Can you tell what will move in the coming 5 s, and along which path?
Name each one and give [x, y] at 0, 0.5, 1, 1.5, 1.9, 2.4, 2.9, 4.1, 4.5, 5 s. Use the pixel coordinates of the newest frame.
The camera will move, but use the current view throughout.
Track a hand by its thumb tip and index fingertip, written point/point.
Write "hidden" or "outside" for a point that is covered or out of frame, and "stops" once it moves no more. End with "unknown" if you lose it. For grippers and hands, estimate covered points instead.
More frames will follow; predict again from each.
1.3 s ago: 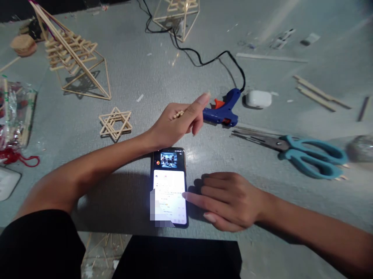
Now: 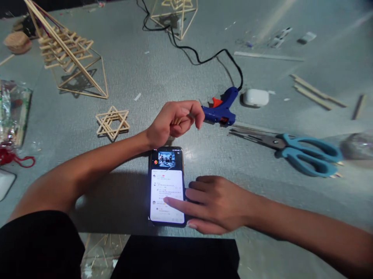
bundle of short wooden sticks: [175, 124] [174, 117] [175, 121] [177, 119] [180, 118] [184, 114] [176, 115] [176, 111] [179, 111] [174, 110]
left hand: [196, 108]/[198, 127] [192, 95]/[194, 120] [197, 99]/[189, 133] [191, 98]/[189, 134] [196, 95]/[187, 132] [198, 94]/[176, 125] [190, 100]/[170, 127] [169, 67]/[173, 122] [177, 69]/[172, 125] [186, 75]/[172, 122]
right hand: [191, 224]/[168, 200] [211, 201]/[185, 189] [211, 202]/[185, 191] [203, 217]/[180, 200] [196, 223]/[174, 202] [195, 202]/[177, 185] [197, 211]/[175, 190] [199, 224]/[179, 204] [196, 215]/[176, 194] [195, 194]/[179, 176]

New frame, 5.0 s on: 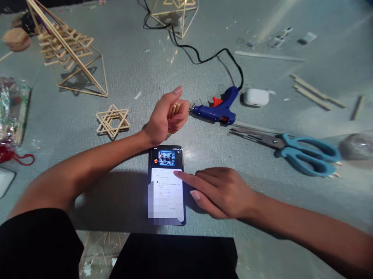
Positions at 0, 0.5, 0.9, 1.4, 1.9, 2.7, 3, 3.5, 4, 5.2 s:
bundle of short wooden sticks: [174, 109] [177, 119] [175, 117] [173, 115] [171, 112] [170, 111] [176, 112] hidden hidden hidden
left hand: [185, 74]/[171, 121] [196, 101]/[177, 119] [190, 89]/[171, 121] [190, 86]/[169, 122] [188, 82]/[165, 123] [181, 76]/[166, 121] [189, 94]/[169, 122] [190, 73]/[177, 110] [183, 81]/[162, 119] [194, 98]/[168, 121]
right hand: [194, 193]/[178, 174] [199, 221]/[178, 203] [199, 221]/[178, 202] [200, 221]/[178, 203] [197, 219]/[176, 200] [194, 212]/[175, 194] [194, 212]/[174, 195] [195, 214]/[175, 197] stops

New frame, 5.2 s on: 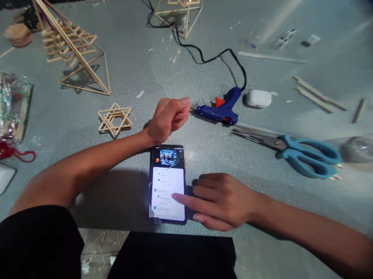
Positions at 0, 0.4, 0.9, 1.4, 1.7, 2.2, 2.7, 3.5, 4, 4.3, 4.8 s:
left hand: [200, 96]/[172, 120] [200, 95]/[171, 120] [189, 101]/[169, 122] [189, 93]/[169, 121] [182, 74]/[170, 119] [189, 94]/[169, 120] [191, 97]/[170, 121] [194, 96]/[171, 121] [188, 91]/[171, 118] [191, 95]/[170, 120] [194, 81]/[171, 120]
right hand: [197, 216]/[174, 195] [196, 216]/[174, 195] [194, 199]/[176, 180] [189, 218]/[168, 193] [194, 212]/[173, 191] [204, 196]/[183, 181] [193, 229]/[169, 205] [197, 228]/[175, 205] [195, 202]/[177, 182] [196, 195]/[180, 178] [200, 189]/[182, 173]

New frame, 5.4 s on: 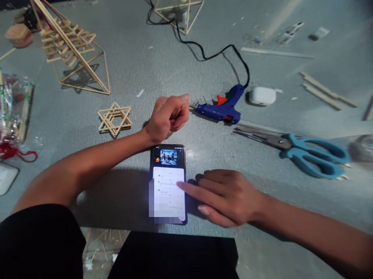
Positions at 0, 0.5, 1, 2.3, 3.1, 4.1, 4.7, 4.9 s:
left hand: [193, 91]/[171, 124] [188, 86]/[175, 127] [191, 81]/[169, 122] [186, 82]/[166, 121] [194, 95]/[169, 121] [190, 95]/[168, 121] [193, 103]/[169, 123] [195, 102]/[169, 124]
right hand: [200, 200]/[180, 180] [196, 190]/[181, 175] [198, 188]/[182, 171] [203, 191]/[187, 176] [198, 192]/[182, 174] [194, 192]/[181, 174] [189, 213]/[167, 191] [186, 212]/[165, 190]

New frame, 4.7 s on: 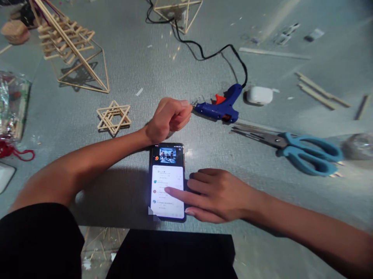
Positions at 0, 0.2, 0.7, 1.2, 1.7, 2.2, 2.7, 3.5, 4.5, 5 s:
left hand: [194, 101]/[169, 121] [195, 100]/[169, 122] [193, 98]/[167, 120] [192, 93]/[168, 118] [191, 91]/[168, 118] [197, 90]/[170, 119] [194, 92]/[169, 119] [194, 86]/[170, 120] [192, 89]/[170, 119] [187, 91]/[177, 118]
right hand: [188, 210]/[167, 189] [186, 210]/[165, 188] [196, 204]/[178, 182] [195, 196]/[180, 179] [197, 222]/[174, 200] [191, 224]/[169, 200] [189, 223]/[167, 199] [190, 203]/[172, 180] [197, 221]/[175, 199] [196, 206]/[178, 186]

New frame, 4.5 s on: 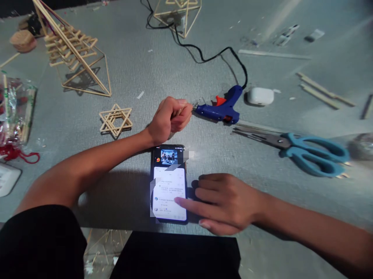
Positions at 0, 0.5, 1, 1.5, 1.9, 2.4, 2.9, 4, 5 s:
left hand: [191, 92]/[171, 121] [187, 94]/[178, 120] stops
right hand: [199, 223]/[177, 201] [198, 208]/[180, 187] [200, 207]/[182, 187] [198, 216]/[175, 190] [193, 211]/[172, 186] [206, 200]/[187, 179] [209, 203]/[189, 182] [201, 226]/[177, 202] [202, 221]/[180, 196]

